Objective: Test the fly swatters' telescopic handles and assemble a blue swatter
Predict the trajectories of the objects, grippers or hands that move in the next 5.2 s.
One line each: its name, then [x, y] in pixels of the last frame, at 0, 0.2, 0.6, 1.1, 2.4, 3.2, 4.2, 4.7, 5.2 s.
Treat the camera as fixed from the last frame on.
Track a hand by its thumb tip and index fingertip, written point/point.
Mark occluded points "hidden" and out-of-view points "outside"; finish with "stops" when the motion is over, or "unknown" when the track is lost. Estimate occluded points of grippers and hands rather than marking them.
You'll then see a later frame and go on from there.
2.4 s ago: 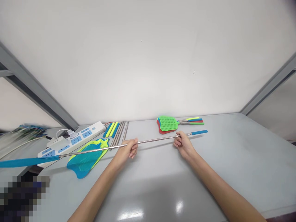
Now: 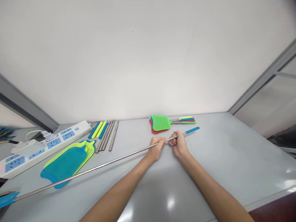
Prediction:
blue fly swatter with telescopic metal handle: [123, 158] [122, 159] [123, 156] [124, 154] [127, 143] [120, 145] [130, 149] [145, 136] [152, 137]
left hand: [165, 138]/[161, 148] [165, 138]/[161, 148] [164, 137]/[159, 147] [163, 137]/[158, 146] [153, 133]/[151, 144] [159, 135]/[160, 144] [155, 134]/[154, 143] [135, 132]/[135, 142] [121, 137]/[121, 149]
right hand: [173, 132]/[177, 139] [174, 132]/[178, 138] [176, 131]/[179, 137] [180, 129]/[183, 135] [175, 130]/[177, 137] [159, 140]/[159, 141] [173, 131]/[172, 134] [187, 128]/[184, 132] [187, 129]/[183, 133]

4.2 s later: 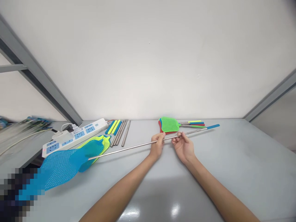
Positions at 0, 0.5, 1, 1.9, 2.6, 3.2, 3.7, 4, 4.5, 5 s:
blue fly swatter with telescopic metal handle: [141, 145] [155, 134] [162, 136] [160, 148] [162, 153] [163, 154] [162, 153] stops
left hand: [164, 133]/[164, 142] [146, 130]/[146, 139] [134, 134]/[134, 144] [145, 146]/[145, 159] [149, 150]/[159, 161] [152, 152]/[163, 161] [151, 151]/[161, 161] [151, 150]/[159, 161] stops
right hand: [182, 132]/[181, 135] [196, 130]/[193, 134] [197, 131]/[192, 135] [170, 138]/[164, 147] [165, 144]/[168, 163] [165, 144]/[165, 165] [164, 143]/[164, 161] [165, 143]/[164, 160] [164, 145]/[167, 162] [162, 147]/[168, 162]

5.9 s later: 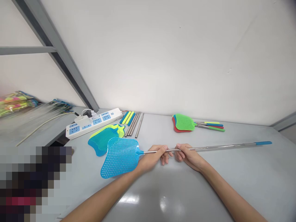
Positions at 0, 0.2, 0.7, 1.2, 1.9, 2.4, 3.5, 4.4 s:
left hand: [167, 145]/[174, 156] [168, 146]/[175, 158] [169, 148]/[176, 163] [169, 143]/[175, 153] [169, 143]/[173, 152] [169, 143]/[174, 152] [170, 144]/[174, 158] [169, 144]/[173, 157]

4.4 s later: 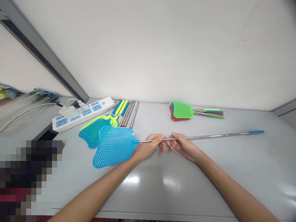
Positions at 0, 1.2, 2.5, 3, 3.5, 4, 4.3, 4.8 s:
blue fly swatter with telescopic metal handle: [177, 139] [176, 145] [176, 143] [176, 142] [177, 141] [178, 141] [180, 139] [180, 138]
left hand: [165, 135]/[168, 148] [166, 142]/[166, 159] [165, 138]/[165, 155] [164, 137]/[165, 153] [162, 135]/[163, 150] [162, 135]/[163, 149] [153, 129]/[157, 141] [144, 126]/[152, 138]
right hand: [173, 133]/[176, 144] [171, 138]/[167, 159] [170, 137]/[169, 152] [171, 135]/[168, 151] [170, 136]/[169, 151] [171, 135]/[169, 149] [173, 133]/[171, 146] [173, 132]/[170, 145]

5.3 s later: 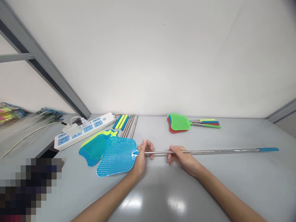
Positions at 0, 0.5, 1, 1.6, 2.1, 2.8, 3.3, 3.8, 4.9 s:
blue fly swatter with telescopic metal handle: [179, 152] [178, 151] [179, 152] [181, 152] [182, 155] [184, 160] [183, 158] [182, 157] [185, 158]
left hand: [145, 140]/[153, 151] [147, 141]/[154, 152] [147, 140]/[154, 152] [151, 144]/[158, 159] [152, 148]/[155, 169] [158, 151]/[156, 171] [156, 150]/[157, 168] [157, 150]/[158, 167] [158, 152]/[160, 171]
right hand: [171, 145]/[169, 159] [171, 145]/[169, 158] [171, 145]/[169, 159] [172, 146]/[170, 162] [173, 148]/[176, 169] [169, 152]/[170, 175] [168, 150]/[164, 170] [169, 149]/[164, 168] [169, 152]/[171, 171]

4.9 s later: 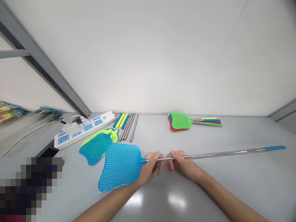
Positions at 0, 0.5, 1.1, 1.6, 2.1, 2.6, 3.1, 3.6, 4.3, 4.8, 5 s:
blue fly swatter with telescopic metal handle: [187, 157] [187, 157] [187, 157] [186, 155] [186, 155] [197, 146] [201, 142] [204, 142] stops
left hand: [159, 151]/[161, 170] [162, 154]/[166, 171] [163, 155]/[168, 174] [163, 154]/[164, 172] [164, 154]/[163, 169] [160, 148]/[165, 160] [145, 133]/[154, 134] [147, 135]/[152, 137] [151, 140]/[154, 140] [153, 142]/[154, 141] [153, 142]/[154, 141]
right hand: [170, 151]/[173, 170] [170, 152]/[173, 172] [169, 153]/[174, 175] [168, 151]/[173, 171] [169, 151]/[175, 169] [181, 139]/[188, 156] [187, 136]/[189, 151] [185, 137]/[189, 151] [185, 139]/[186, 150] [184, 138]/[186, 157] [183, 139]/[185, 158]

